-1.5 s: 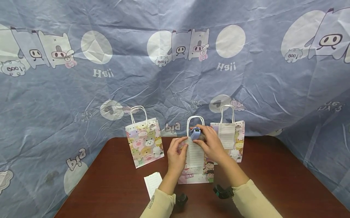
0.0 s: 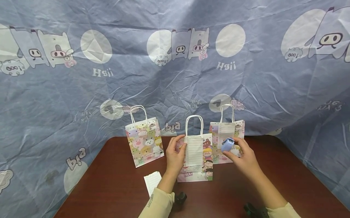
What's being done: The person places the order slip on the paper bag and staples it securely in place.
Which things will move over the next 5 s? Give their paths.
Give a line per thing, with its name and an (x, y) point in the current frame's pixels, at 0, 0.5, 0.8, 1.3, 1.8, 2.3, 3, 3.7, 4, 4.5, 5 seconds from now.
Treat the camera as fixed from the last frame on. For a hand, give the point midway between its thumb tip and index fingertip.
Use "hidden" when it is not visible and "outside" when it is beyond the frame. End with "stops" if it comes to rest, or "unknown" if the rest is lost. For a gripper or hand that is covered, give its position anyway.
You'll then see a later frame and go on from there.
small blue stapler: (227, 144) (232, 149) (235, 151) (238, 156) (243, 160) (247, 162) (246, 171) (246, 173) stops
right hand: (229, 146) (235, 150) (238, 151) (242, 154) (247, 159) (249, 161) (248, 168) stops

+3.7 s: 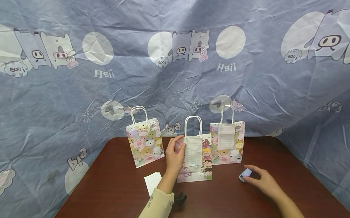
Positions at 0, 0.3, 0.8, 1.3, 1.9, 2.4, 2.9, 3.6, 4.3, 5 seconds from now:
pink paper bag with cartoon children and slip: (193, 158) (193, 158) (193, 158) (193, 158) (193, 158) (193, 157) (193, 157) (192, 150) stops
left hand: (188, 140) (188, 140) (189, 140) (188, 140) (188, 143) (181, 151) (181, 156) (182, 150) (166, 162) (157, 177)
right hand: (247, 172) (247, 172) (247, 173) (247, 172) (248, 168) (246, 167) (246, 167) (246, 169) (238, 160) (208, 145)

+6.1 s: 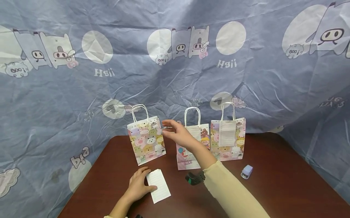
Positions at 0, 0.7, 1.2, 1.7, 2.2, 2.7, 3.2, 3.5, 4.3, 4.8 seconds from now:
paper bag with cartoon animals: (147, 140) (147, 140) (146, 140) (147, 140) (146, 141) (145, 143) (144, 147) (144, 151) (152, 157) (170, 161)
white lined order slip: (159, 186) (159, 186) (157, 185) (157, 184) (157, 185) (153, 183) (154, 176) (155, 172) (160, 173) (161, 174)
left hand: (158, 180) (158, 179) (157, 179) (157, 179) (158, 180) (155, 178) (156, 171) (156, 168) (161, 169) (162, 170)
right hand: (166, 128) (161, 124) (157, 121) (157, 121) (157, 124) (158, 127) (158, 129) (159, 132) (170, 136) (189, 139)

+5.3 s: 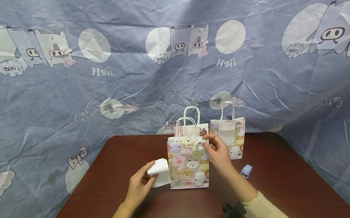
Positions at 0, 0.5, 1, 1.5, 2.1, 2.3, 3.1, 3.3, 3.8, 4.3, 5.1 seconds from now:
white lined order slip: (160, 173) (160, 173) (161, 168) (181, 159) (195, 158) (197, 156) (196, 159) (196, 160) (195, 157) stops
left hand: (160, 169) (159, 169) (162, 164) (180, 156) (198, 151) (198, 151) (200, 152) (200, 154) (188, 142) (185, 139) (188, 143)
right hand: (207, 140) (214, 142) (214, 143) (217, 141) (215, 138) (213, 138) (206, 143) stops

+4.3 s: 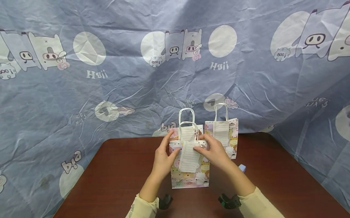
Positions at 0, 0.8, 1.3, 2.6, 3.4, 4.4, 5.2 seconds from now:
left hand: (181, 140) (183, 144) (186, 146) (187, 148) stops
right hand: (199, 145) (199, 145) (197, 144) (201, 140) (229, 142) (243, 163) (243, 167)

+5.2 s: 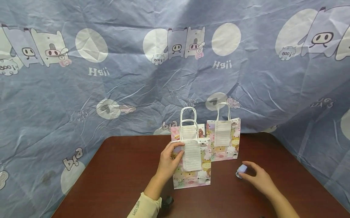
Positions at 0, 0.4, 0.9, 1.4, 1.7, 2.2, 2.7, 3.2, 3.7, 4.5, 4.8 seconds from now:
small blue stapler: (241, 171) (241, 171) (242, 169) (242, 166) (242, 161) (241, 158) (240, 152) (234, 148) (229, 146) (224, 141) (223, 141)
right hand: (245, 168) (244, 168) (245, 165) (246, 163) (246, 159) (245, 155) (243, 150) (237, 147) (233, 145) (228, 139) (224, 144)

